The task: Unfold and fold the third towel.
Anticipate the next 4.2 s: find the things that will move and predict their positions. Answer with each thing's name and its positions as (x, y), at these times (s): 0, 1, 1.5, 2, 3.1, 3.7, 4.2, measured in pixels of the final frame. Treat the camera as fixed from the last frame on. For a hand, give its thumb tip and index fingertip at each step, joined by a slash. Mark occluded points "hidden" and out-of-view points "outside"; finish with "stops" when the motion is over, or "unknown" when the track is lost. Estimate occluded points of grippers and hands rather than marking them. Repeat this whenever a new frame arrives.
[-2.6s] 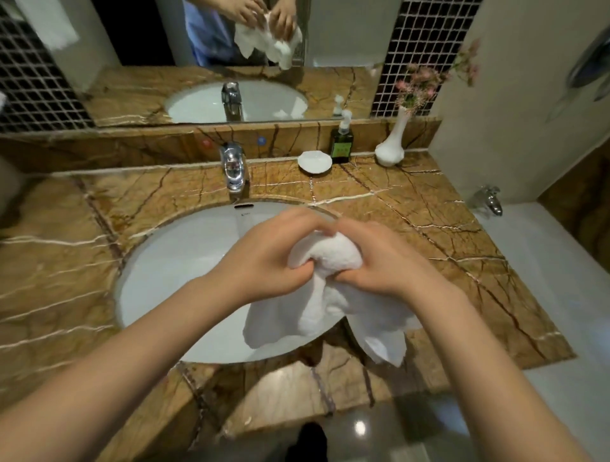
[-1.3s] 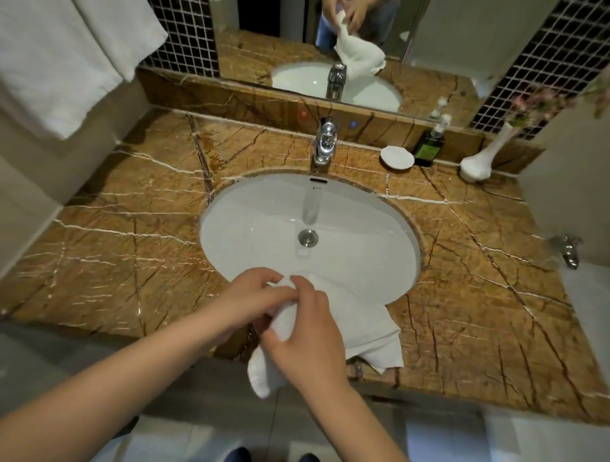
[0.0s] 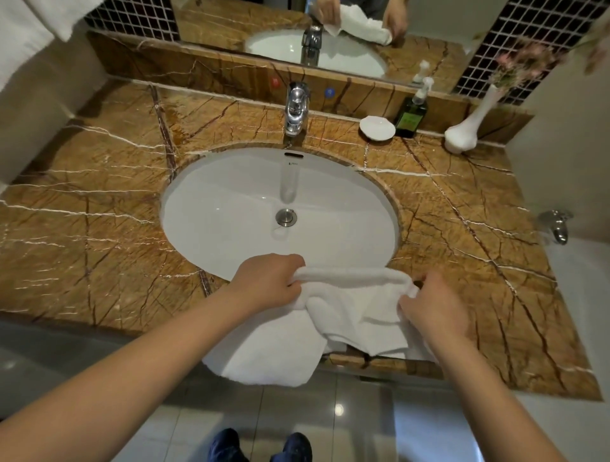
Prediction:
white hand towel: (319, 314) (340, 318) (356, 315) (383, 323) (343, 315) (301, 312) (279, 309)
left hand: (295, 278)/(296, 271) (320, 277)/(318, 274) (308, 296)/(289, 288) (315, 288)/(298, 288) (221, 281)/(202, 271) (144, 253)/(151, 248) (178, 284)/(189, 256)
right hand: (405, 296)/(417, 282) (435, 280)/(430, 273) (366, 261)/(356, 261) (311, 287)/(298, 268) (268, 321)/(266, 292) (205, 333)/(214, 298) (196, 307)/(203, 272)

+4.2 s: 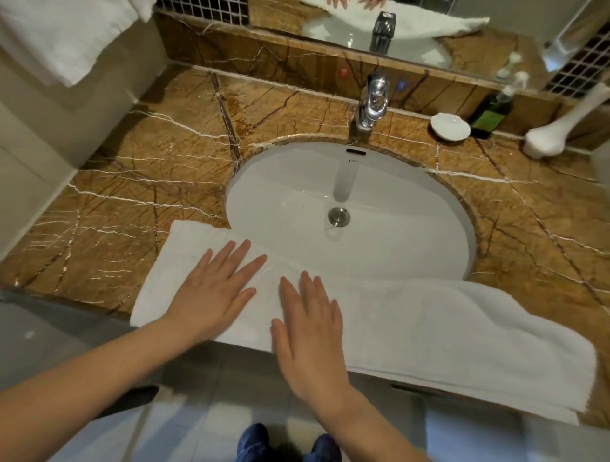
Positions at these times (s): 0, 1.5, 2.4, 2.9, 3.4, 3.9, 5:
white hand towel: (362, 322) (333, 311) (362, 311) (361, 308) (361, 309) (375, 315) (373, 315)
left hand: (253, 286)/(260, 255) (484, 380)/(481, 341) (506, 369)/(489, 324) (504, 368)/(495, 334) (499, 372)/(492, 351) (484, 362)/(483, 357) (478, 378)/(477, 359)
right hand: (279, 315)/(283, 276) (509, 317)/(506, 313) (539, 283)/(530, 277) (550, 287)/(555, 280) (551, 357)/(571, 319) (547, 388)/(542, 370) (556, 389)/(545, 382)

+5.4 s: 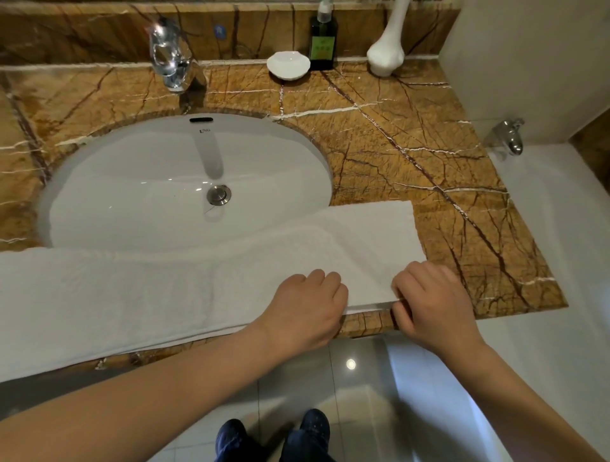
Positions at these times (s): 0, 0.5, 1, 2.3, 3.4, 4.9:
white hand towel: (195, 291) (194, 295) (200, 284) (203, 288) (183, 296) (149, 303)
left hand: (313, 313)/(317, 309) (291, 328)/(287, 317) (235, 325)/(232, 324) (162, 340)/(160, 340) (13, 369)/(12, 373) (1, 301)/outside
right hand: (405, 296)/(406, 294) (349, 325)/(347, 315) (298, 312)/(300, 309) (219, 317)/(224, 315) (117, 353)/(99, 349) outside/(5, 317)

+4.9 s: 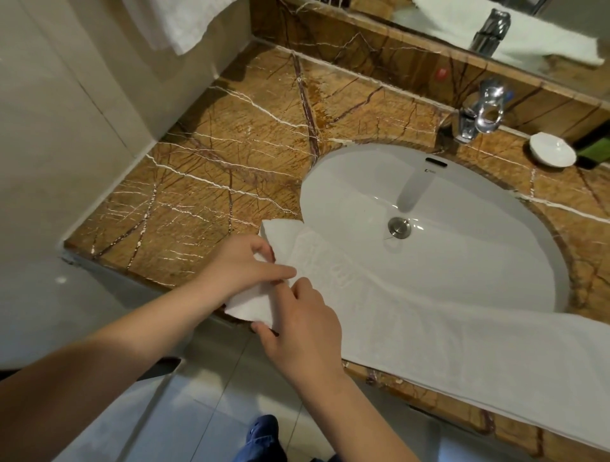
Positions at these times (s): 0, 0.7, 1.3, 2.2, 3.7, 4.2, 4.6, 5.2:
white hand towel: (434, 348) (381, 314) (360, 319) (358, 329) (411, 335) (407, 339) (411, 341) (398, 337)
left hand: (294, 271)/(277, 264) (184, 235)/(179, 217) (298, 274)/(301, 242) (296, 277)/(299, 243) (312, 269)/(307, 233) (393, 333)/(393, 292) (408, 336)/(395, 296) (414, 296)/(400, 288)
right hand: (253, 323)/(277, 279) (303, 287)/(311, 262) (294, 332)/(322, 302) (404, 315)/(406, 308) (564, 366)/(579, 342) (446, 348)/(455, 316) (450, 348)/(458, 319) (412, 362)/(397, 389)

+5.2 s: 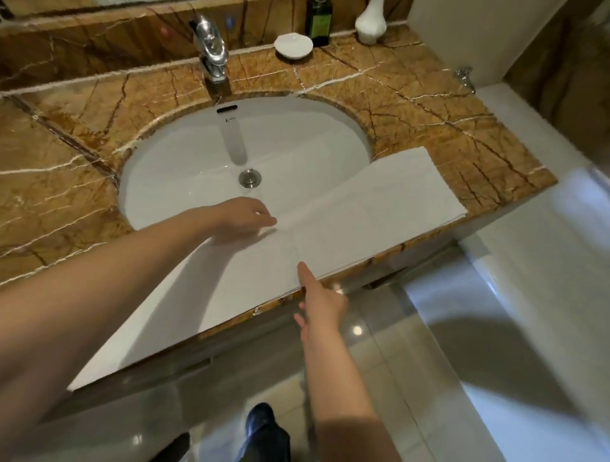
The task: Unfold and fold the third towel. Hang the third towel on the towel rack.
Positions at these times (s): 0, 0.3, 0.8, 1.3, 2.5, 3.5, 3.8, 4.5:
white hand towel: (286, 255) (277, 252) (285, 236) (284, 211) hidden hidden hidden hidden
left hand: (274, 219)/(267, 222) (270, 222)/(252, 219) (272, 192)/(255, 197) (262, 105)/(260, 109) unknown
right hand: (297, 263)/(311, 288) (287, 271)/(294, 291) (321, 253)/(324, 260) (376, 142)/(376, 136) unknown

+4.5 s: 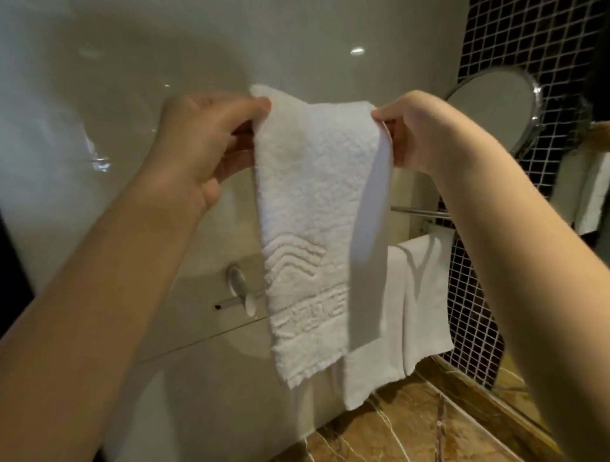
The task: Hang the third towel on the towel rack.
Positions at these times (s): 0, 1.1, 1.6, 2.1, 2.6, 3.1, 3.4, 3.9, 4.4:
white hand towel: (319, 233) (297, 236) (283, 192) (286, 217) (294, 289) (304, 323) (306, 330) (304, 341) (297, 343)
left hand: (270, 104)/(277, 117) (248, 143)/(249, 146) unknown
right hand: (369, 120)/(363, 118) (327, 149)/(321, 151) (321, 101)/(311, 99) (324, 122)/(314, 122) (330, 212)/(322, 214) (334, 248)/(335, 249) (333, 256)/(328, 260) (334, 266)/(337, 275) (334, 296)/(338, 289)

